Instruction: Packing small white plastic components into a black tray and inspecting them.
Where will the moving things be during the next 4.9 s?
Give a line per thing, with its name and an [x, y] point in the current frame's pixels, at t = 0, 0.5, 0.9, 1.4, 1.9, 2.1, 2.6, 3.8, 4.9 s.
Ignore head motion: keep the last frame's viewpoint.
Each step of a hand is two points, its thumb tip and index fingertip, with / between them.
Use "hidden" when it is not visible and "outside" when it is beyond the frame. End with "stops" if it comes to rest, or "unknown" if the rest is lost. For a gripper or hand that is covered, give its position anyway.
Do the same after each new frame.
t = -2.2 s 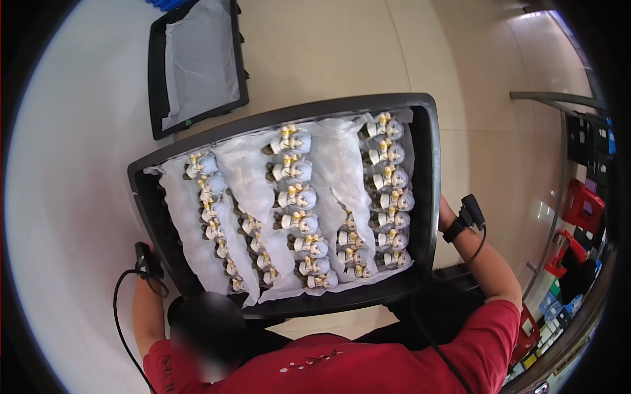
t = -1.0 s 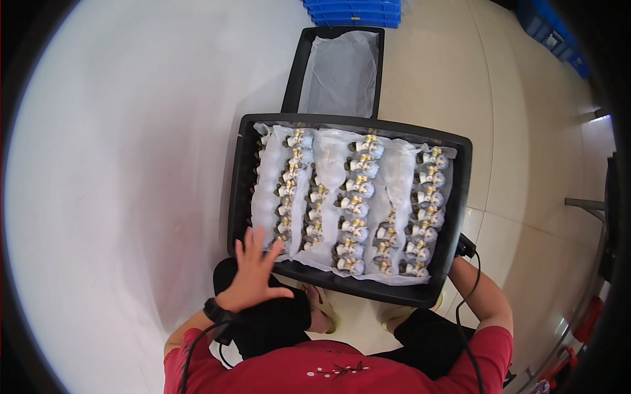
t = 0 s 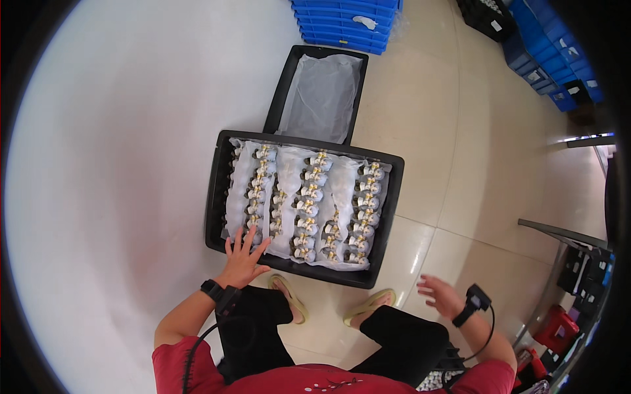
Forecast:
left hand: [269, 270]/[268, 241] [273, 269]/[269, 240] [379, 351]/[378, 325] [394, 381]/[382, 356] outside/[385, 378] [312, 370]/[316, 343] outside/[282, 388] outside [322, 389]/[324, 391]
right hand: [428, 279]/[422, 277] [398, 356]/[401, 340] [417, 362]/[413, 352] [476, 393]/[469, 390] outside outside outside [375, 147]/[377, 147] [367, 77]/[369, 84]

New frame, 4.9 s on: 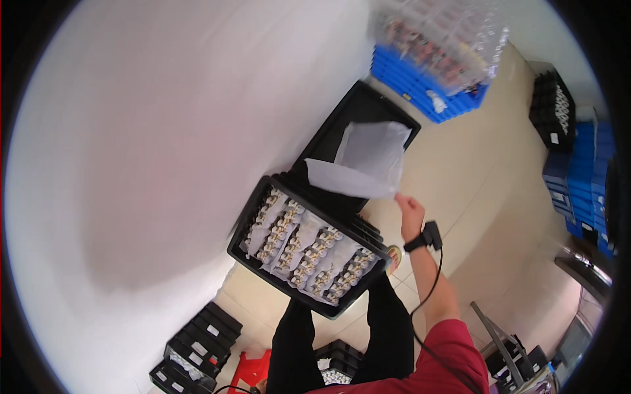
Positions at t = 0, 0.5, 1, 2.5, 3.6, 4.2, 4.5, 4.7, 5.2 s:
thin white liner sheet: [365, 164] [350, 368] outside outside outside outside outside outside outside
left hand: [275, 368]/[275, 369] [272, 367]/[295, 359] outside outside outside outside stops
right hand: [399, 196]/[397, 200] outside outside outside outside outside outside outside outside

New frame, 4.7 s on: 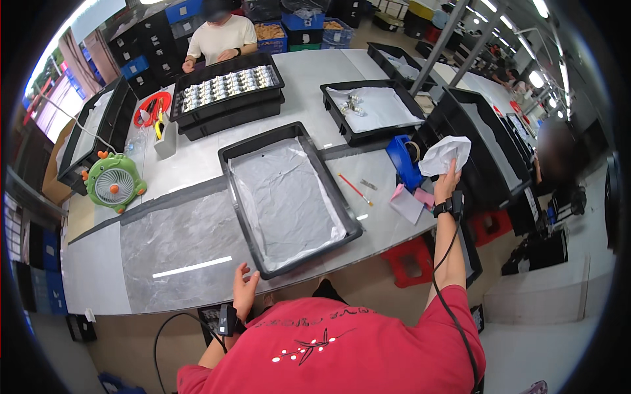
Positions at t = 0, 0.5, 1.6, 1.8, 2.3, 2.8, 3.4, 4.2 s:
thin white liner sheet: [445, 156] [425, 138] [431, 138] stops
wrinkled white liner sheet: [287, 203] [287, 203] [287, 203] [285, 202] [282, 205] [290, 203] [425, 129] [418, 134]
left hand: [260, 275]/[248, 263] [280, 265]/[264, 262] [265, 262]/[251, 252] [266, 264]/[252, 254] [264, 265]/[249, 254] [273, 257]/[260, 246] [274, 252]/[260, 243] [274, 251]/[263, 242]
right hand: [446, 170]/[454, 156] [423, 154]/[421, 153] [315, 172]/[310, 173] [298, 190]/[307, 171] [293, 212]/[291, 206] [303, 191]/[303, 184] [418, 142]/[426, 137] [366, 119]/[368, 119]

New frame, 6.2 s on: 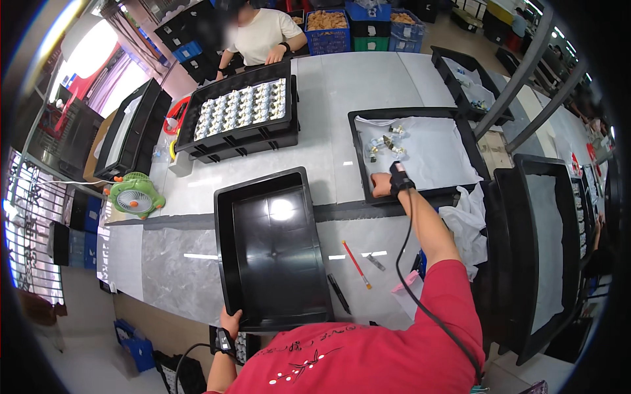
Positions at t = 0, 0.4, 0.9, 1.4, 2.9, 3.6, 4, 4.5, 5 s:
smooth white liner sheet: hidden hidden hidden [423, 154] [372, 183] [371, 191] stops
stack of white liner sheets: [419, 153] [419, 153] [426, 155] [422, 152] [402, 170] [401, 171] [401, 172] [401, 171] [416, 164]
right hand: [377, 194]/[376, 184] [379, 186]/[376, 186] [378, 175]/[380, 177] [380, 168]/[384, 168] [361, 200]/[361, 198] [359, 239]/[361, 230] [364, 233]/[362, 229] [359, 237]/[357, 233] [420, 183]/[414, 182]

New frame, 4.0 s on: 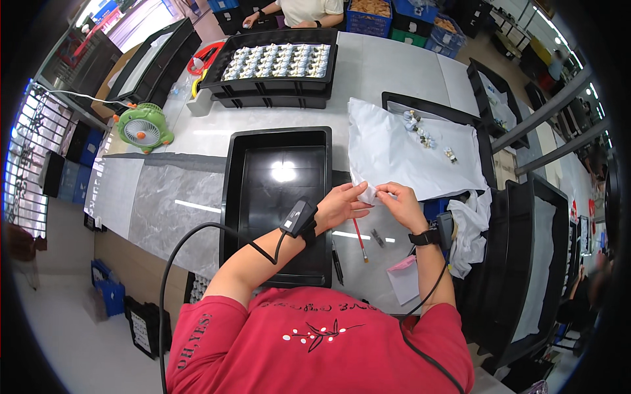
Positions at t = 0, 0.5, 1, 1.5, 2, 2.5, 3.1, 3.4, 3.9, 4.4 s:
smooth white liner sheet: [394, 157] [392, 156] [392, 160] [474, 155] [324, 192] [265, 208] [259, 217] [266, 216] [278, 204] [275, 201]
stack of white liner sheets: [416, 154] [416, 153] [430, 151] [410, 158] [415, 152] stops
left hand: [364, 184]/[369, 188] [366, 185]/[368, 188] [365, 192]/[369, 192] [359, 184]/[354, 184] [287, 218]/[303, 206] [234, 230]/[235, 229] [229, 210]/[225, 206] [242, 225]/[220, 198] [251, 252]/[249, 221] [252, 250]/[251, 224]
right hand: [381, 193]/[379, 190] [377, 196]/[375, 192] [441, 158]/[436, 157] [500, 179]/[498, 169] [308, 276]/[308, 277] [292, 265]/[293, 265] [283, 269]/[290, 268] [280, 240]/[286, 224] [295, 213]/[302, 187] [293, 211]/[300, 183]

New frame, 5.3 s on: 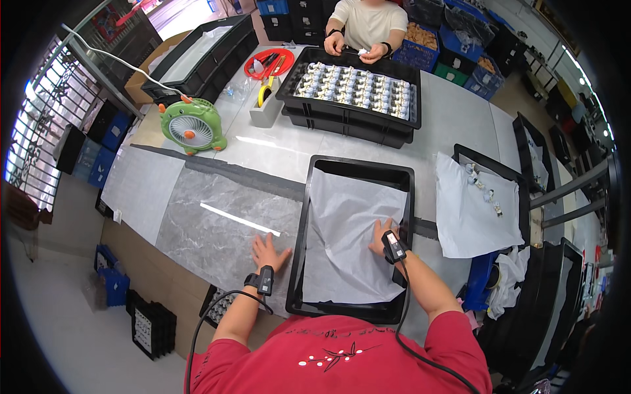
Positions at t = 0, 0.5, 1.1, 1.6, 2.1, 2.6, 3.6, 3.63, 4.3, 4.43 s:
smooth white liner sheet: [352, 236] [356, 234] [356, 234] [356, 234] [356, 234] [356, 234] [350, 231] [351, 232] [361, 224] [363, 226]
left hand: [285, 251]/[266, 229] [289, 261]/[273, 234] [287, 258]/[273, 231] [284, 256]/[277, 228] [279, 251]/[281, 225] [286, 236]/[280, 223] [341, 281]/[334, 263] [341, 280]/[335, 261] [344, 276]/[330, 242] [344, 276]/[333, 246]
right hand: [371, 247]/[382, 220] [373, 193]/[375, 180] [380, 221]/[382, 210] [396, 229]/[397, 218] [416, 249]/[417, 241] [406, 264]/[407, 254] [369, 293]/[376, 276] [369, 294]/[376, 276] [371, 289]/[379, 275] [371, 286]/[379, 274]

